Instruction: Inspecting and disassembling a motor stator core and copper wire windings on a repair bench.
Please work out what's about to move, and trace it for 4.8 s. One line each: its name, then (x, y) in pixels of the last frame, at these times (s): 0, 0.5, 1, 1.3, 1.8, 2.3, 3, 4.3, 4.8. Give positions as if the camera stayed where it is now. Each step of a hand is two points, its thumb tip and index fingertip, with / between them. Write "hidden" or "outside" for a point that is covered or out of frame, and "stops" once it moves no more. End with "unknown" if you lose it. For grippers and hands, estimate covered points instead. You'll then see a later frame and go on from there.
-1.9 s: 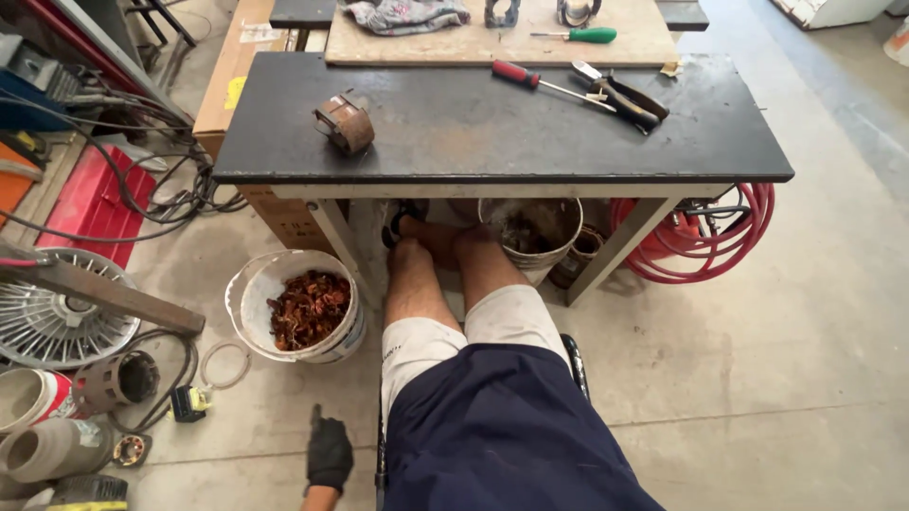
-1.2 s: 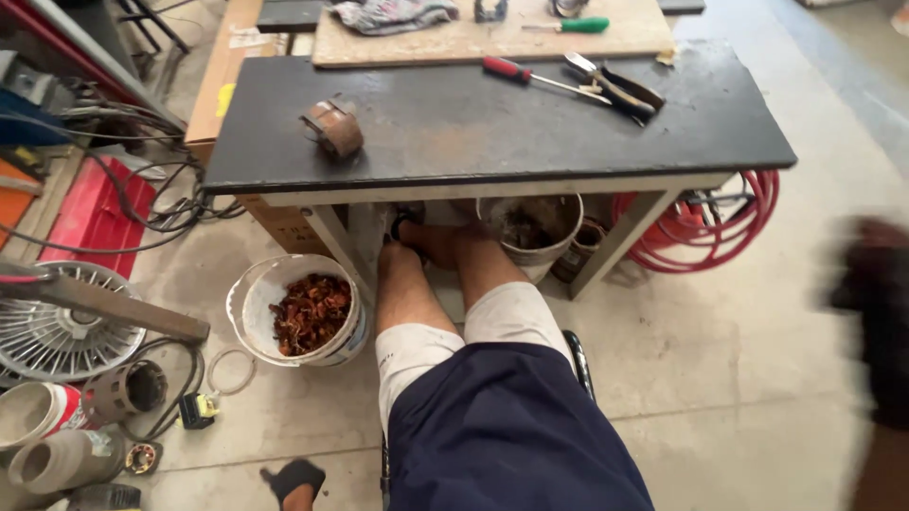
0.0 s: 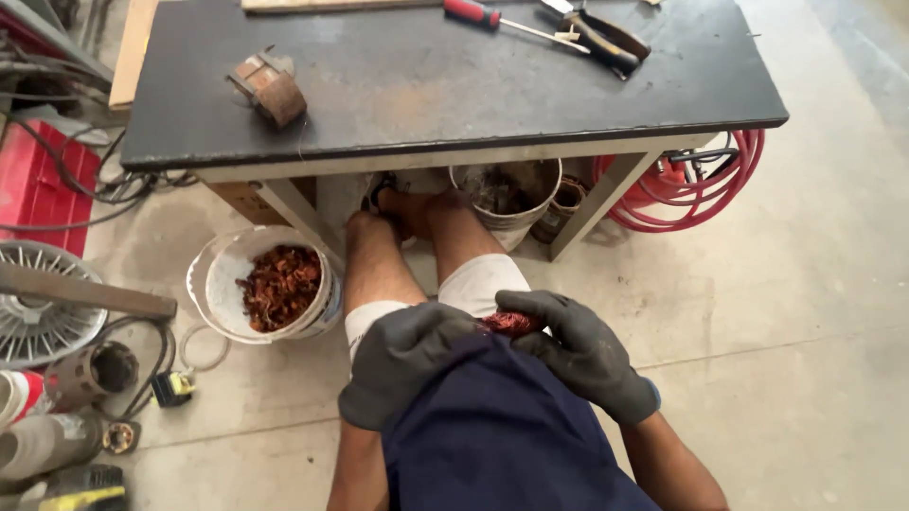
copper wire bundle: (508, 325) (521, 317) (513, 366) (513, 338) (519, 341) (507, 327) (510, 379) (520, 323) (508, 355)
left hand: (474, 331)/(475, 315) (475, 335)/(480, 341) (480, 333)/(481, 334) (483, 335)/(477, 329) (509, 357)/(502, 363) (508, 370)/(506, 363) (484, 367)/(493, 362) (494, 372)/(500, 371) (496, 368)/(502, 369)
right hand: (514, 343)/(502, 294) (530, 331)/(510, 312) (524, 376)/(513, 359) (511, 365)/(512, 323) (539, 343)/(510, 347) (522, 341)/(521, 329) (542, 375)/(523, 354) (537, 326)/(522, 333) (533, 349)/(525, 357)

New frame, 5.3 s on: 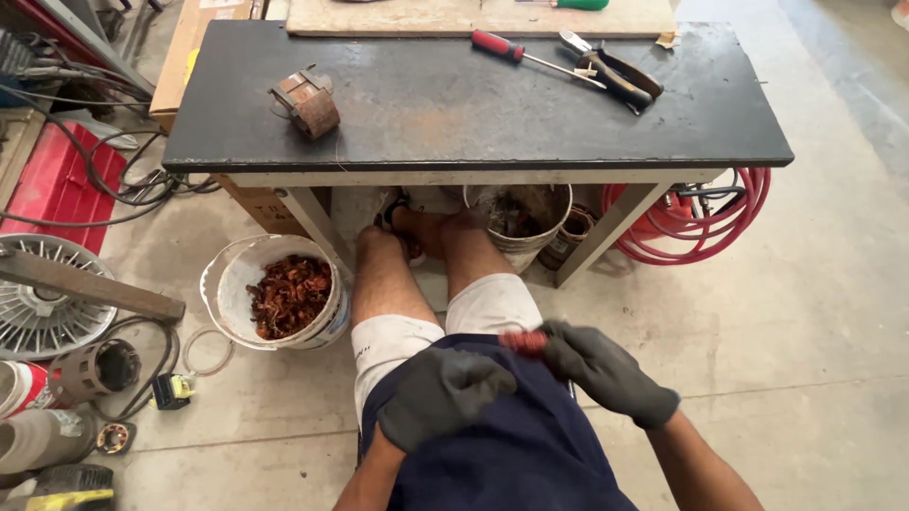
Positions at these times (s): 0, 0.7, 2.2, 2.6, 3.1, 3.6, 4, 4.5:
copper wire bundle: (524, 343) (513, 416) (528, 399) (510, 365) (563, 267) (517, 402) (519, 383) (551, 330)
left hand: (509, 378)/(506, 384) (516, 382)/(490, 392) (508, 382)/(506, 388) (518, 380)/(501, 391) (495, 364)/(514, 370) (483, 335)/(490, 360) (505, 357)/(503, 389) (518, 363)/(519, 396)
right hand: (543, 347)/(531, 344) (531, 415)/(538, 403) (557, 386)/(536, 364) (521, 379)/(537, 368) (576, 287)/(566, 277) (536, 399)/(552, 386) (554, 371)/(544, 351) (566, 338)/(545, 335)

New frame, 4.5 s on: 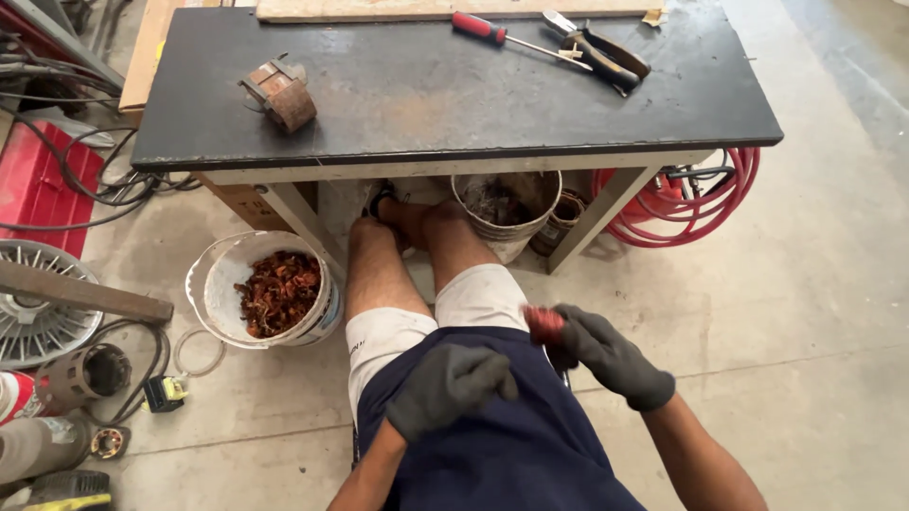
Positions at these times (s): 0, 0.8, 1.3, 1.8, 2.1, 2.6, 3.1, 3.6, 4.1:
copper wire bundle: (544, 325) (512, 417) (513, 393) (514, 352) (498, 339) (494, 331) (485, 304) (492, 334) (495, 285)
left hand: (510, 363)/(512, 395) (513, 375)/(505, 385) (505, 356)/(496, 368) (505, 365)/(486, 353) (483, 354)/(469, 341) (481, 348)/(469, 341) (477, 330)/(473, 323) (469, 316)/(472, 298) (476, 333)/(473, 315)
right hand: (559, 333)/(538, 330) (532, 411)/(549, 402) (528, 400)/(526, 378) (514, 369)/(513, 334) (513, 350)/(504, 305) (503, 337)/(496, 312) (485, 320)/(473, 279) (486, 351)/(471, 309) (491, 303)/(498, 274)

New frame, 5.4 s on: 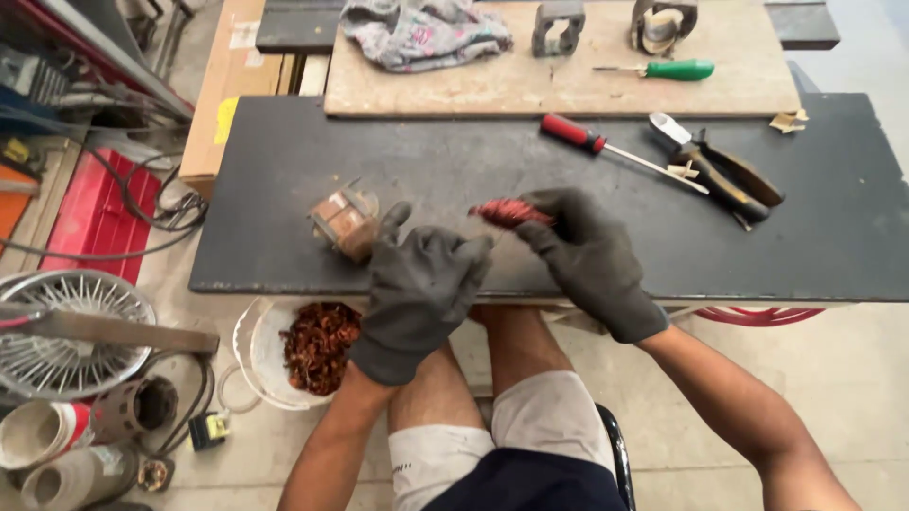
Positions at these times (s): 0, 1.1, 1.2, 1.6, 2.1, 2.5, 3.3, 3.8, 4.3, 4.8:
copper wire bundle: (511, 214) (432, 240) (430, 249) (408, 247) (411, 236) (407, 244) (411, 238) (452, 218) (501, 193) (633, 211)
rusty motor stator core: (348, 223) (348, 223) (348, 223) (348, 223) (348, 223) (348, 223) (348, 223) (356, 217) (437, 244) (515, 237)
left hand: (496, 268)/(516, 236) (427, 221)/(413, 204) (416, 214)/(403, 196) (399, 280)/(392, 263) (412, 245)/(400, 231) (423, 239)/(406, 227) (439, 287)/(397, 256) (377, 252)/(306, 184) (455, 281)/(424, 205) (564, 273)/(524, 192)
right hand: (517, 228)/(531, 200) (444, 228)/(456, 226) (440, 238)/(453, 235) (425, 232)/(420, 240) (444, 228)/(419, 218) (426, 229)/(414, 228) (385, 236)/(388, 207) (367, 192)/(385, 220) (466, 172)/(468, 190) (593, 236)/(596, 204)

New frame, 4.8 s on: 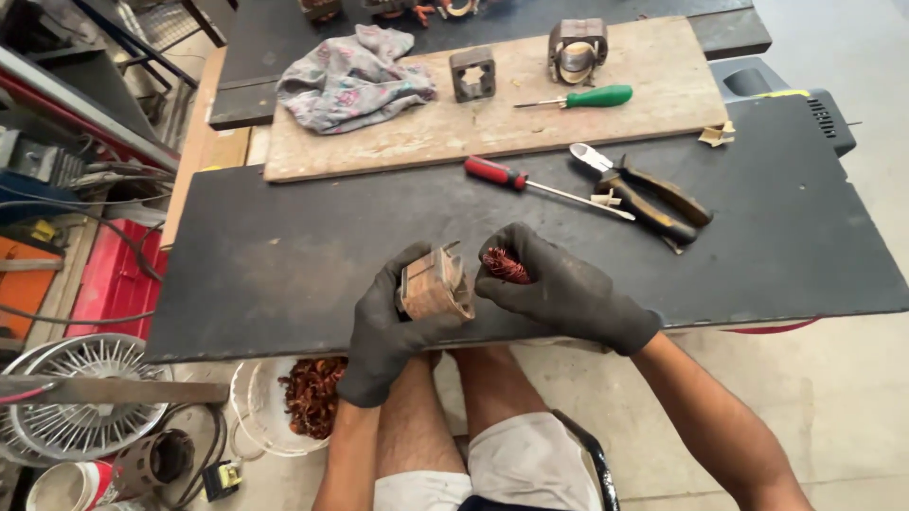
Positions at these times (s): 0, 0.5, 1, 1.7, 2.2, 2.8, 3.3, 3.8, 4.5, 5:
copper wire bundle: (504, 265) (471, 245) (432, 262) (417, 269) (415, 274) (481, 236) (413, 212) stops
rusty motor stator core: (436, 287) (429, 274) (413, 282) (405, 286) (403, 285) (415, 281) (407, 285) stops
left hand: (459, 328)/(422, 249) (452, 319)/(393, 239) (381, 291)/(372, 247) (386, 302)/(389, 258) (386, 305)/(389, 258) (405, 284)/(399, 267) (386, 286)/(389, 267) (377, 288)/(384, 267) (391, 303)/(385, 261) (392, 298)/(393, 256)
right hand: (482, 289)/(490, 254) (465, 286)/(463, 252) (459, 293)/(458, 230) (453, 296)/(447, 238) (457, 300)/(450, 244) (488, 254)/(510, 211) (461, 266)/(437, 234) (454, 288)/(455, 241) (445, 293)/(450, 243) (514, 243)/(519, 201)

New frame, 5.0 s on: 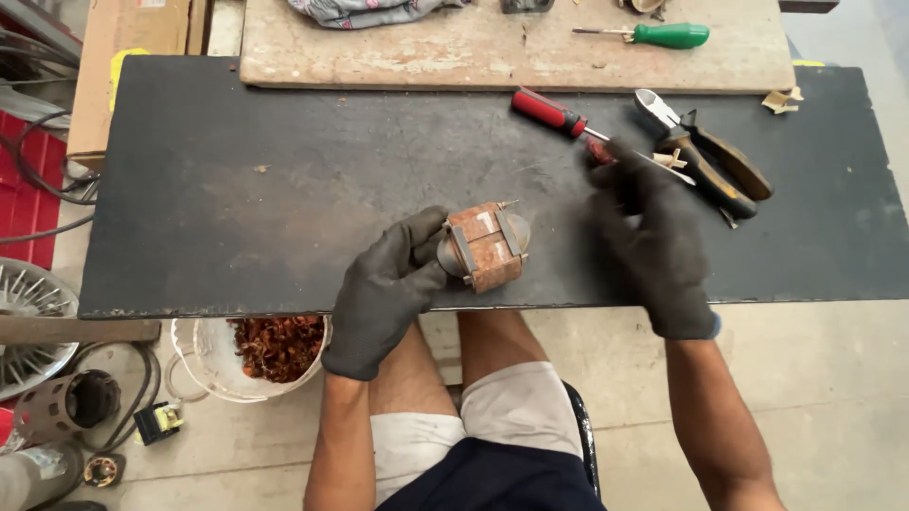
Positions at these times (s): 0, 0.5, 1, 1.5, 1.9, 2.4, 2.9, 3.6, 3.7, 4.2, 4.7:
left hand: (449, 261)/(444, 207) (453, 254)/(442, 208) (431, 248)/(433, 216) (419, 240)/(424, 208) (414, 241)/(422, 208) (431, 260)/(428, 211) (454, 254)/(435, 210) (418, 239)/(418, 205) (411, 235)/(416, 204) (437, 266)/(425, 213) (443, 263)/(433, 214)
right hand: (589, 204)/(600, 154) (539, 238)/(511, 202) (552, 244)/(563, 193) (537, 254)/(535, 198) (534, 269)/(519, 210) (524, 263)/(515, 185) (570, 216)/(586, 153) (532, 254)/(529, 199) (528, 260)/(524, 198) (522, 270)/(514, 184) (518, 271)/(512, 188)

